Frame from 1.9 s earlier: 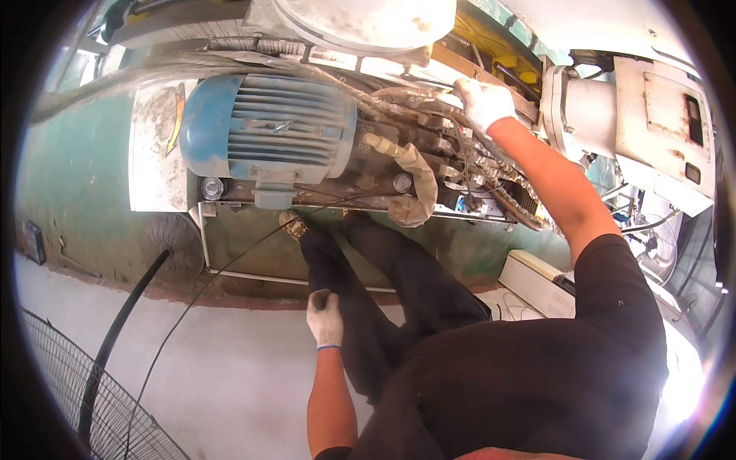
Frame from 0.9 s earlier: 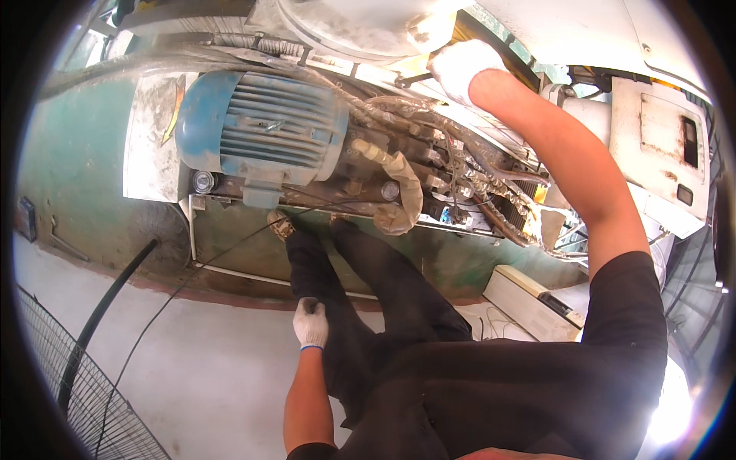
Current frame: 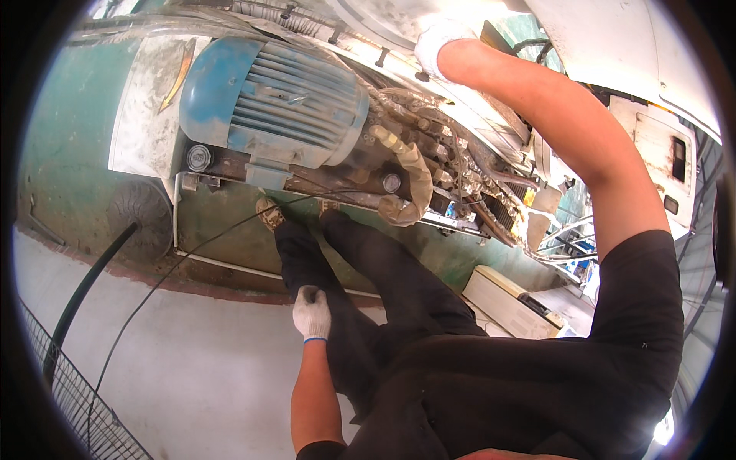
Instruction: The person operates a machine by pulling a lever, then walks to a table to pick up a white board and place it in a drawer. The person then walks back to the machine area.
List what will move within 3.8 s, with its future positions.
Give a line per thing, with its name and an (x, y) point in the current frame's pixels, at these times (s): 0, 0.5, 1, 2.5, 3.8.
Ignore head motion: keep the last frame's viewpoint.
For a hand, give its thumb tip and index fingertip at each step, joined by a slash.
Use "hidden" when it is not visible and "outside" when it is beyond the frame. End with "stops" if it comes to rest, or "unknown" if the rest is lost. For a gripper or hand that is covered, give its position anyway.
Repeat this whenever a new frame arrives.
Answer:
dark metal wrench: (423, 76) (430, 77) (450, 101) (456, 86) (455, 91)
left hand: (319, 291)/(316, 290) (317, 289)/(313, 288) (320, 286)/(317, 284) (328, 281)/(324, 281) (327, 276)/(324, 275)
right hand: (439, 60)/(439, 57) (449, 76)/(456, 78) (467, 115)/(468, 113) (475, 95)/(478, 95) (473, 97)/(476, 101)

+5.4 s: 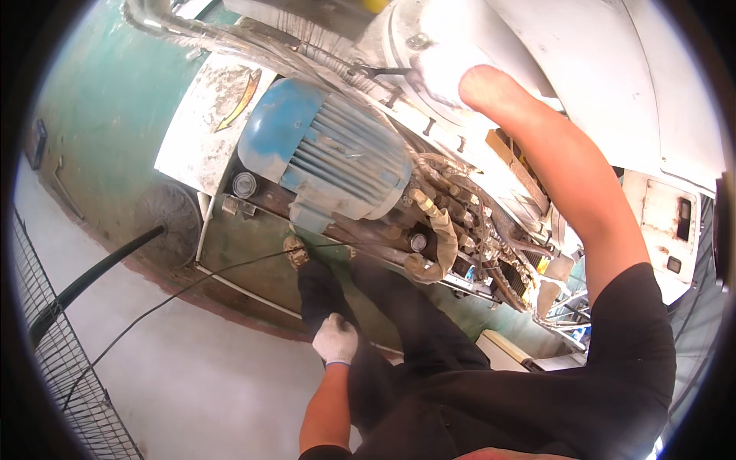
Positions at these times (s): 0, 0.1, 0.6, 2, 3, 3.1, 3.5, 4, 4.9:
dark metal wrench: (399, 71) (392, 68) (378, 71) (382, 80) (382, 68) (381, 69) stops
right hand: (413, 74)/(423, 70) (407, 71)/(420, 68) (401, 71)/(408, 74) (404, 87)/(409, 90) (400, 71)/(413, 70) (401, 69)/(412, 69) (400, 75)/(407, 78) stops

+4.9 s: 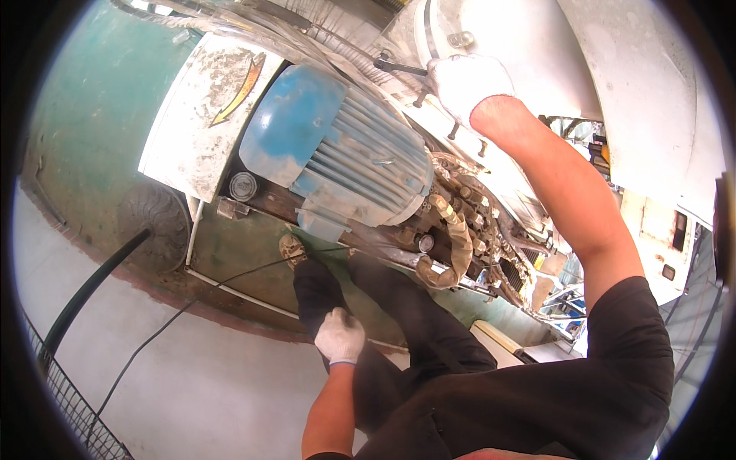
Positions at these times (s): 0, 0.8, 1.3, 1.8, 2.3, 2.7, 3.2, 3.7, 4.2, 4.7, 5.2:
dark metal wrench: (413, 70) (399, 95) (425, 71) (402, 58) (410, 80) (403, 90) (414, 61) (403, 60) (411, 84) (410, 96) (415, 61)
right hand: (441, 78)/(444, 79) (407, 116)/(414, 114) (449, 76)/(452, 78) (427, 47)/(429, 47) (432, 94)/(434, 91) (418, 113)/(425, 116) (439, 66)/(447, 64) (431, 55)/(434, 55) (431, 98)/(435, 97) (429, 116)/(424, 102) (443, 62)/(438, 62)

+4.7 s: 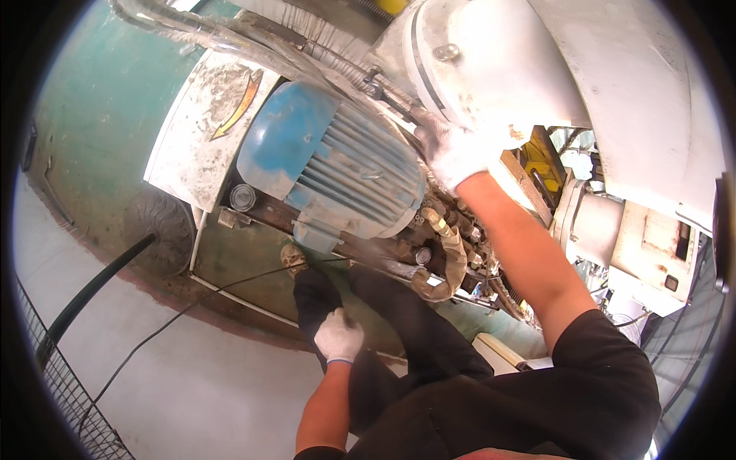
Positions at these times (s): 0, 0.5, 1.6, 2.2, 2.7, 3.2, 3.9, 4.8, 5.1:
dark metal wrench: (401, 110) (404, 76) (401, 83) (390, 112) (413, 85) (400, 77) (392, 111) (400, 77) (399, 77)
right hand: (420, 130)/(416, 116) (432, 76)/(428, 76) (428, 88)/(429, 89) (403, 133)/(404, 135) (441, 89)/(432, 86) (424, 71)/(426, 75) (405, 133)/(406, 131) (429, 75)/(428, 78) (424, 76)/(429, 79)

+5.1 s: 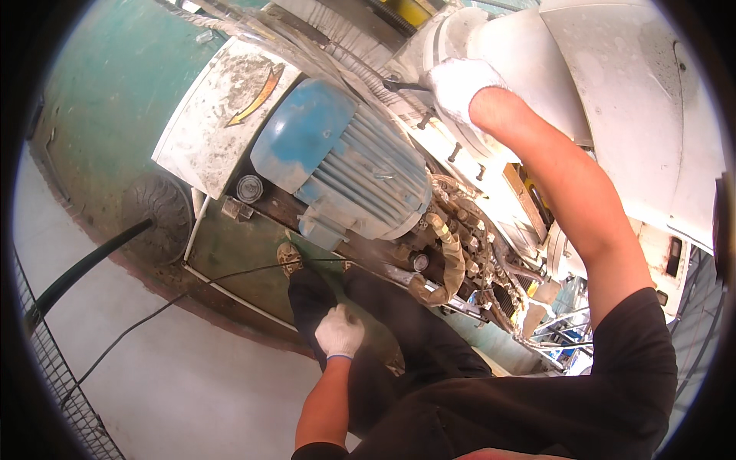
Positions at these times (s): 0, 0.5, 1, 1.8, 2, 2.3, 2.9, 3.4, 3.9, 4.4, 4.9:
dark metal wrench: (417, 86) (408, 116) (423, 114) (420, 88) (415, 94) (418, 108) (419, 115) (422, 84) (412, 82) (420, 75) (411, 78)
left hand: (351, 315)/(346, 315) (350, 315)/(345, 314) (341, 326)/(340, 324) (341, 338)/(339, 331) (342, 336)/(341, 329) (345, 331)/(343, 327) (352, 331)/(346, 326) (353, 330)/(347, 323) (354, 326)/(348, 320) (356, 323)/(350, 318) (358, 322)/(351, 316)
right hand: (442, 87)/(445, 90) (420, 139)/(422, 134) (444, 132)/(437, 119) (445, 89)/(441, 88) (443, 102)/(440, 102) (441, 125)/(441, 122) (440, 135)/(438, 120) (455, 87)/(445, 85) (439, 78)/(434, 78) (448, 70)/(444, 72) (441, 70)/(436, 71)

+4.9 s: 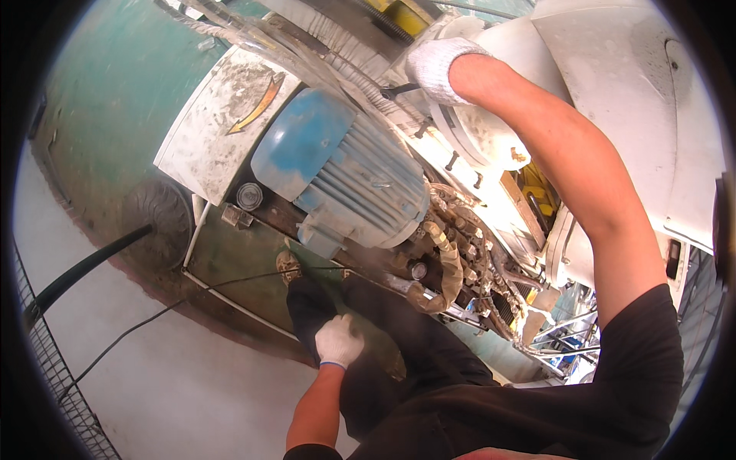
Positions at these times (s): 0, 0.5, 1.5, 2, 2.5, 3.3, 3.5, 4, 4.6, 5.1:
dark metal wrench: (408, 87) (414, 96) (555, 138) hidden hidden hidden hidden hidden hidden hidden
left hand: (357, 330)/(350, 324) (357, 329)/(351, 323) (307, 354)/(300, 347) (330, 332)/(320, 318) (308, 325)/(306, 317) (484, 363)/(480, 360) (501, 363)/(500, 359) (518, 379)/(516, 375) (538, 357)/(536, 354) (575, 313)/(573, 311)
right hand: (437, 79)/(433, 80) (440, 98)/(441, 102) (578, 188)/(555, 170) unknown

